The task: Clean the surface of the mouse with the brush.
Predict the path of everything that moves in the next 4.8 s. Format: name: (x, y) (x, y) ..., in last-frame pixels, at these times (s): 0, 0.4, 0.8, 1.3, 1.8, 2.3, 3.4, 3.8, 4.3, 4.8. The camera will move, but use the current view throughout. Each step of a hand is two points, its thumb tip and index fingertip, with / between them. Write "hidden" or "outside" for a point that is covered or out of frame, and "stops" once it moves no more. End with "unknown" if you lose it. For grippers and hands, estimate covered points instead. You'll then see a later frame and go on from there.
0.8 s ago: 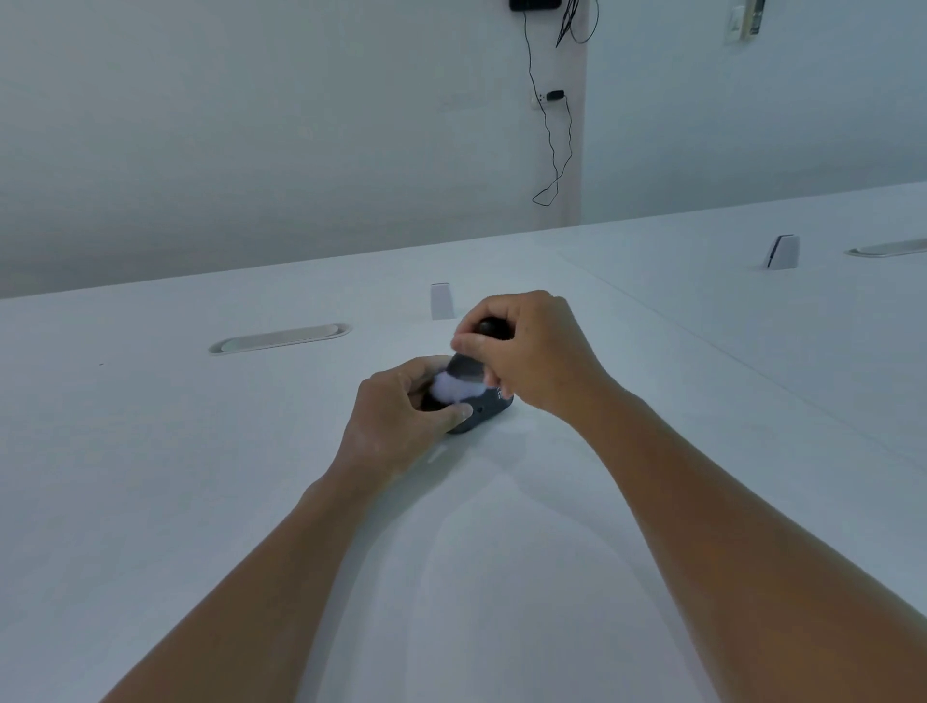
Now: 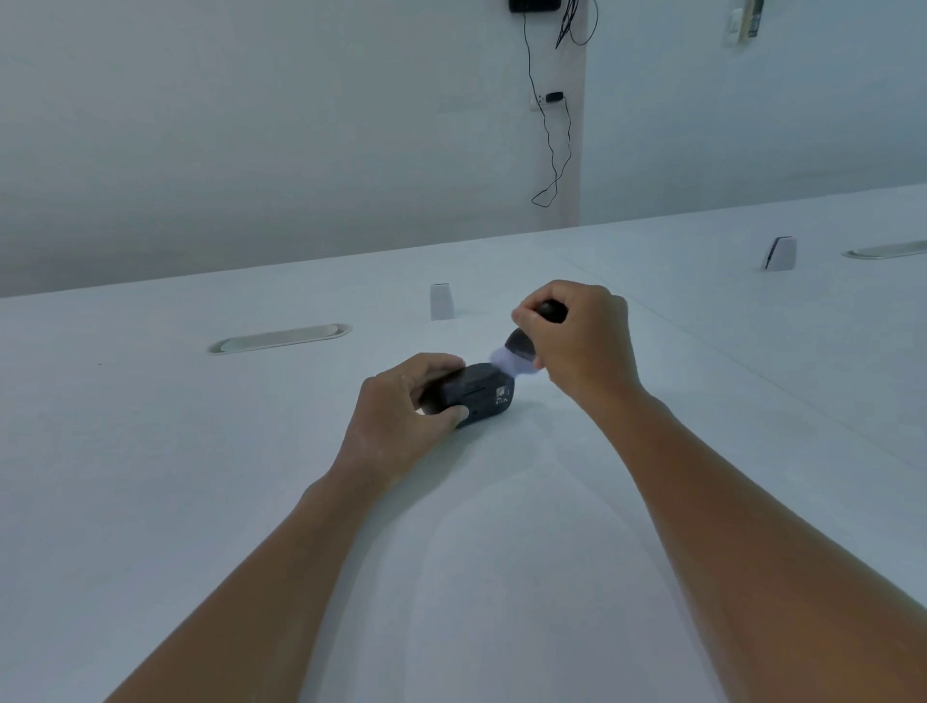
black computer mouse: (471, 394) (479, 416) (485, 422) (485, 421) (485, 421) (484, 420) (485, 414) stops
black brush with lavender bristles: (524, 339) (512, 358) (481, 356) (525, 380) (522, 386) (473, 377) (517, 367) (532, 379) (560, 385) (543, 356)
left hand: (458, 419)/(459, 368) (473, 453)/(480, 393) (484, 455)/(461, 389) (482, 457)/(454, 380) (482, 455)/(458, 388) (480, 449)/(456, 364) (475, 447)/(490, 393) (478, 449)/(478, 381) (475, 449)/(486, 392) (478, 449)/(484, 391)
right hand: (522, 314)/(521, 324) (509, 329)/(509, 337) (466, 325)/(482, 331) (509, 344)/(519, 354) (496, 367)/(509, 368) (455, 348)/(474, 354) (508, 342)/(524, 351) (525, 352)/(542, 360) (537, 360)/(557, 364) (537, 344)/(555, 350)

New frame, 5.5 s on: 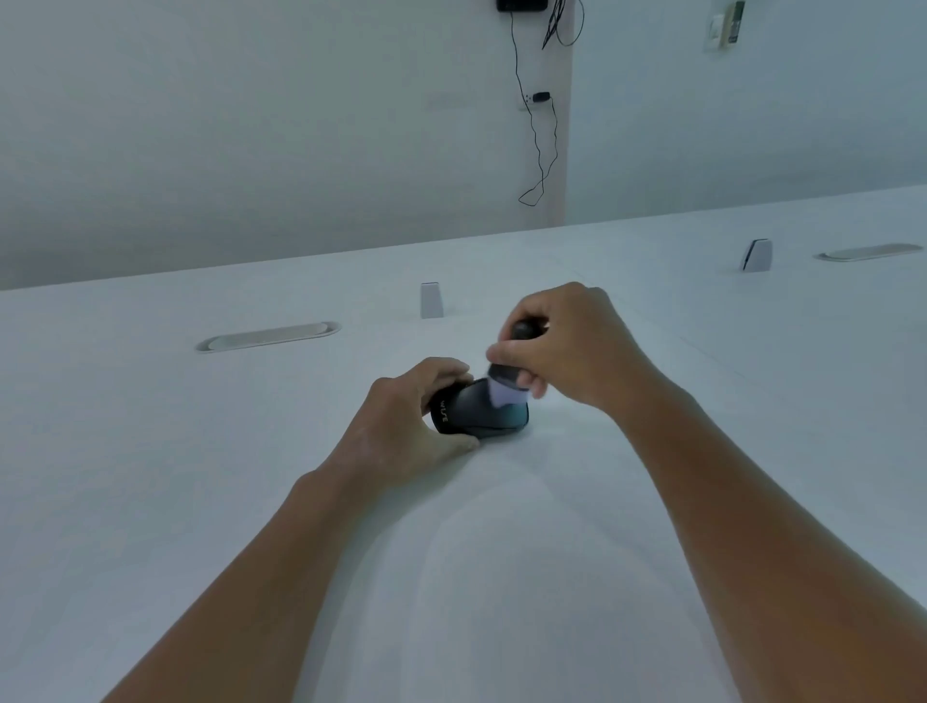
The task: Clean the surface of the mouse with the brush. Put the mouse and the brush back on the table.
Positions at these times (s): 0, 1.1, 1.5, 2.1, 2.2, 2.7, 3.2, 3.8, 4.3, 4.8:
black computer mouse: (479, 409) (479, 406) (477, 412) (478, 406) (479, 406) (479, 406) (482, 407) (470, 400) (460, 399) (445, 356)
black brush with lavender bristles: (511, 368) (544, 395) (492, 383) (537, 382) (551, 366) (551, 361) (531, 356) (543, 374) (549, 396) (531, 354)
left hand: (469, 448)/(469, 377) (463, 443)/(475, 384) (465, 441)/(486, 391) (470, 449)/(462, 373) (470, 447)/(463, 373) (470, 449)/(463, 373) (472, 447)/(467, 367) (472, 435)/(454, 380) (491, 402)/(433, 390) (459, 365)/(437, 363)
right hand: (499, 355)/(513, 356) (542, 372)/(546, 379) (497, 362)/(509, 371) (544, 360)/(547, 366) (558, 344)/(562, 353) (556, 345)/(565, 353) (521, 346)/(529, 350) (547, 369)/(553, 374) (538, 398)/(563, 388) (533, 357)/(546, 353)

